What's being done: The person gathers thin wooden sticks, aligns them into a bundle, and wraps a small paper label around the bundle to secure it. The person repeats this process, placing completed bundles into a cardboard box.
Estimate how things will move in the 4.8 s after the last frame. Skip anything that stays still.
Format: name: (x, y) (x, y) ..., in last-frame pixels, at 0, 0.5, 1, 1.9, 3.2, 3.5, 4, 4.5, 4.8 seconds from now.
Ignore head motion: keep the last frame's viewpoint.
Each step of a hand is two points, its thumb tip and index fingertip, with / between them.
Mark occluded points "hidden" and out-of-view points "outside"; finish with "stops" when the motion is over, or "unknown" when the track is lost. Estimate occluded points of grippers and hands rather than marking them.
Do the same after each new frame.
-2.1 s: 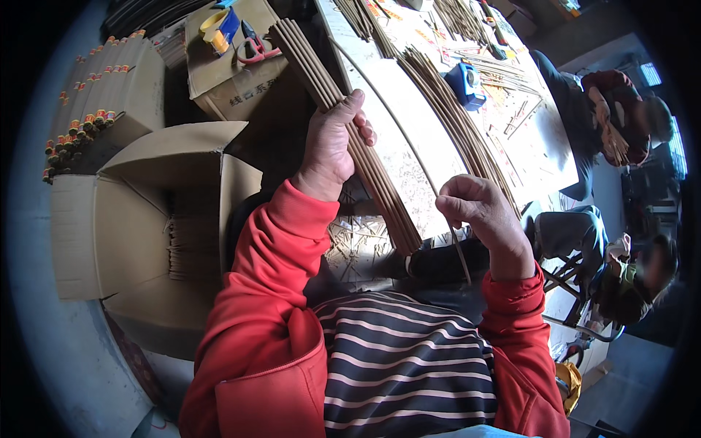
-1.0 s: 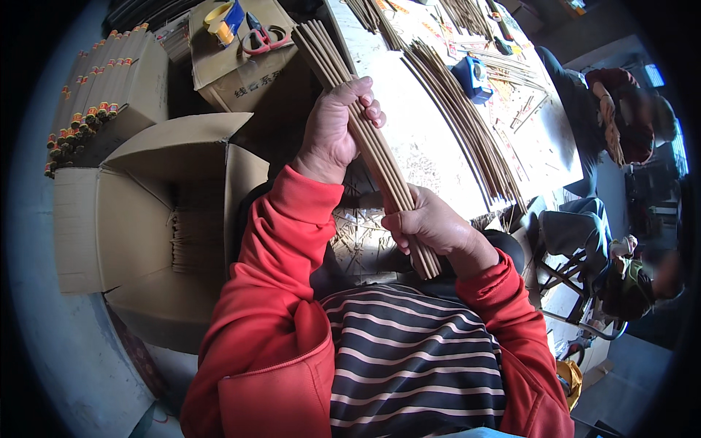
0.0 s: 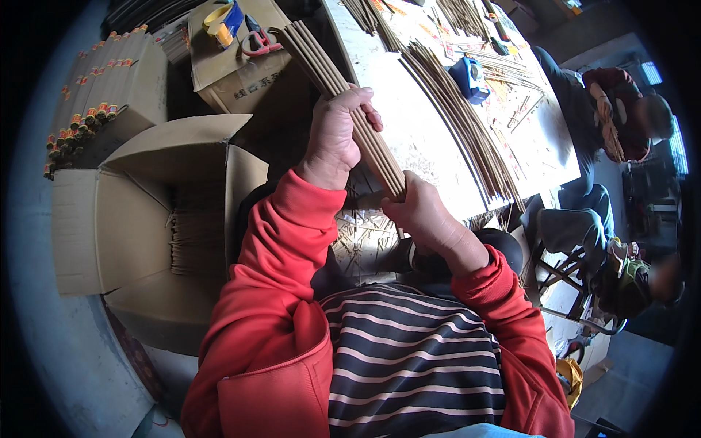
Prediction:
bundle of thin brown sticks: (361, 129) (361, 128) (354, 126) (367, 137) (482, 91) (464, 82) (459, 88) (461, 72) (474, 89)
left hand: (371, 89)/(361, 90) (372, 90)/(360, 87) (360, 89)/(351, 87) (373, 95)/(359, 90) (518, 121)/(518, 120) (509, 106)/(505, 102) (508, 122)/(507, 116) (515, 100)/(505, 85) (517, 136)/(506, 127)
right hand: (386, 202)/(394, 194) (380, 211)/(384, 201) (381, 208)/(389, 199) (401, 224)/(409, 211) (432, 137)/(452, 107) (425, 147)/(433, 125) (424, 145)/(437, 132) (428, 159)/(434, 145) (442, 216)/(438, 195)

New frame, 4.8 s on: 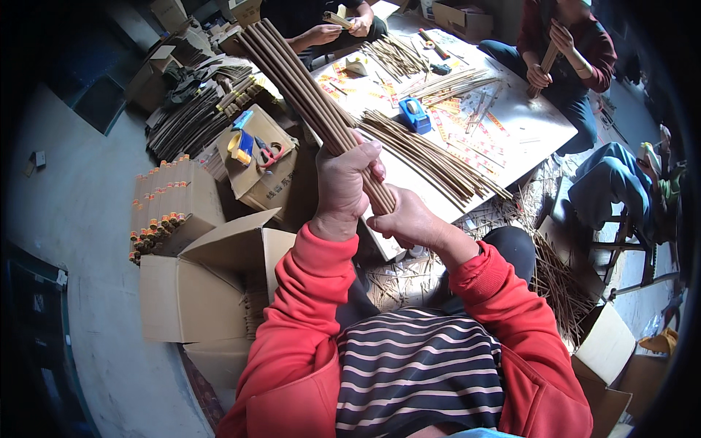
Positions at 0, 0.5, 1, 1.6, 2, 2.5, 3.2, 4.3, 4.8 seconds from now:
bundle of thin brown sticks: (337, 137) (334, 145) (391, 173) (470, 172) (472, 183) (458, 165) (366, 163) (362, 164) (368, 161)
red and yellow paper label: hidden hidden hidden hidden hidden hidden (468, 162) (466, 151) (454, 168)
left hand: (376, 144)/(364, 144) (385, 173)/(373, 170) (404, 234)/(400, 225) (428, 209)/(429, 195) (445, 242)/(446, 221) (433, 226)/(433, 203) (391, 200)/(384, 195) (386, 196)/(378, 190) (396, 187)/(396, 166)
right hand: (375, 225)/(377, 212) (368, 230)/(375, 209) (418, 213)/(404, 143) (456, 154)/(466, 164) (461, 168)/(469, 170) (432, 165)/(441, 161) (468, 147)/(472, 144) (473, 150)/(478, 152) (428, 180)/(429, 172)

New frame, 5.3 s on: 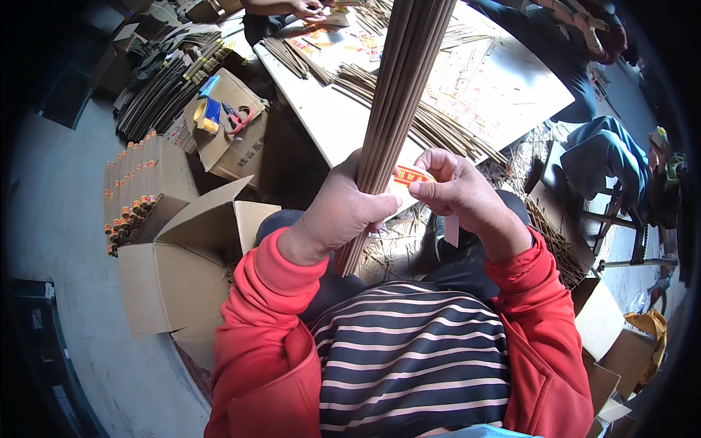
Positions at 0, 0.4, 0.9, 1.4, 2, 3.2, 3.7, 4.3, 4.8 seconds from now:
bundle of thin brown sticks: (382, 148) (400, 182) (403, 189) (409, 187) (410, 187) (418, 185) (433, 193) (451, 205) (439, 184)
red and yellow paper label: (414, 177) (392, 204) (392, 208) (395, 212) (397, 218) (408, 218) (416, 229) (422, 246) (416, 221)
left hand: (400, 196)/(395, 181) (407, 227)/(408, 206) (411, 234)/(413, 217) (395, 218)/(410, 215) (383, 197)/(408, 228) (394, 201)/(411, 220) (406, 210)/(417, 181) (411, 224)/(403, 180) (406, 201)/(425, 224)
right hand: (413, 184)/(418, 179) (400, 207)/(397, 216) (394, 213)/(412, 215) (397, 218)/(411, 224) (400, 220)/(409, 230) (408, 219)/(410, 230) (424, 230)/(406, 215) (430, 256)/(415, 213) (419, 223)/(412, 201)

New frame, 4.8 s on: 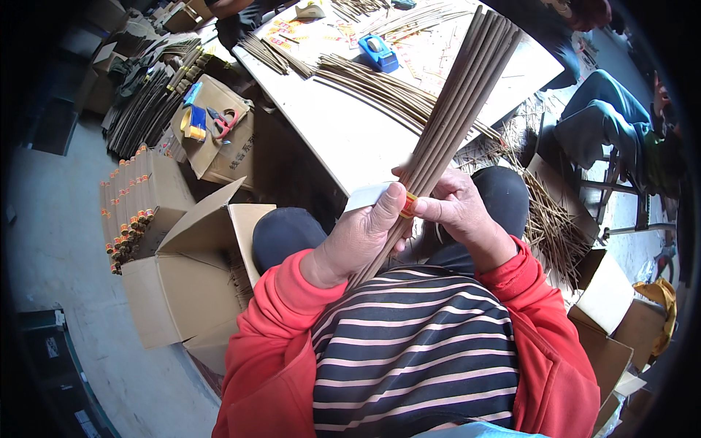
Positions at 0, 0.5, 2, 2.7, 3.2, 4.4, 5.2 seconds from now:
bundle of thin brown sticks: (427, 164) (424, 161) (421, 160) (417, 145) (409, 124) (304, 79) (309, 80)
red and yellow paper label: (407, 205) (395, 189) (409, 189) (400, 173) (393, 162) (309, 98) (313, 98)
left hand: (393, 185)/(419, 207) (403, 182)/(406, 173) (392, 186)/(396, 141) (398, 191)/(395, 133) (404, 180)/(412, 136) (300, 95)/(319, 95) (305, 96)/(323, 97)
right hand: (410, 206)/(402, 184) (411, 186)/(406, 162) (416, 167)/(412, 165) (408, 177)/(406, 150) (401, 175)/(397, 135) (387, 59)/(394, 59) (402, 64)/(403, 67)

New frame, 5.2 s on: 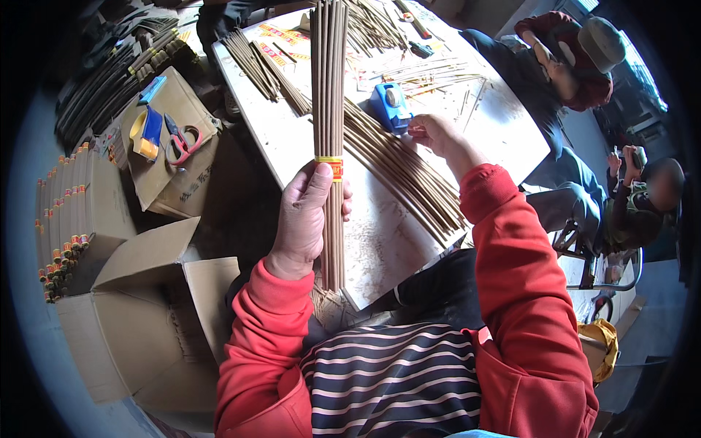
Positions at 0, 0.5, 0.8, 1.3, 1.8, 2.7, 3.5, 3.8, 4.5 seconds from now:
bundle of thin brown sticks: (330, 140) (327, 143) (327, 143) (339, 150) (347, 154) (328, 156) (287, 156) (294, 178) (420, 289)
red and yellow paper label: (330, 168) (328, 171) (327, 171) (335, 178) (341, 183) (329, 183) (324, 208) (354, 219) (436, 337)
small piece of clear tape: (406, 124) (413, 124) (365, 168) (341, 179) (345, 184) hidden hidden hidden hidden
left hand: (323, 165)/(340, 167) (321, 167)/(340, 169) (334, 174)/(342, 172) (354, 187)/(352, 180) (357, 195)/(356, 180) (300, 172)/(346, 173) (318, 224)/(334, 178) (391, 227)/(365, 170) (494, 179)/(454, 69)
right hand: (407, 121)/(406, 124) (416, 119)/(417, 123) (372, 163)/(372, 169) (346, 181)/(357, 185) (352, 186)/(364, 187) (340, 180)/(344, 169) (360, 279)/(359, 165) (349, 255)/(351, 209) (376, 312)/(377, 282)

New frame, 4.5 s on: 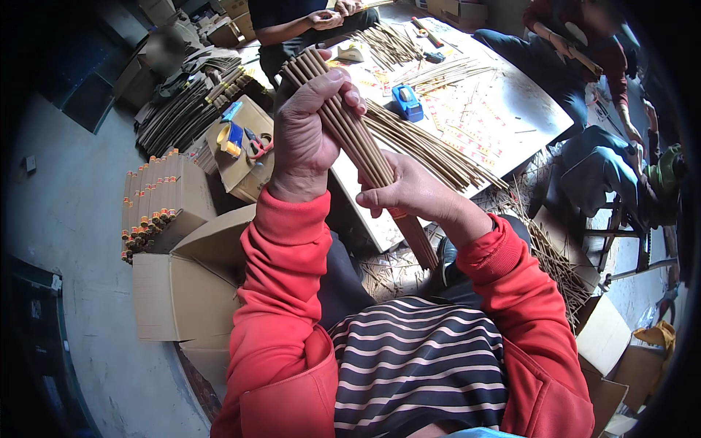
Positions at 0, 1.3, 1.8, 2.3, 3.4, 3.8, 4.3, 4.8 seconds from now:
bundle of thin brown sticks: (370, 162) (359, 175) (367, 135) (356, 139) (378, 171) (335, 173) (315, 261) (361, 257)
red and yellow paper label: (399, 210) hidden hidden (379, 208) hidden hidden (285, 297) hidden
left hand: (333, 74)/(327, 54) (343, 104)/(306, 77) (377, 54)/(325, 2) (372, 62)/(327, 11) (396, 108)/(377, 94) (389, 128)/(365, 138) (374, 235)/(359, 223) (404, 233)/(398, 235)
right hand: (361, 200)/(366, 187) (357, 197)/(367, 178) (341, 144)/(355, 122) (334, 168)/(338, 143) (349, 189)/(353, 158) (334, 224)/(335, 164) (472, 143)/(473, 142) (456, 142)/(462, 137)

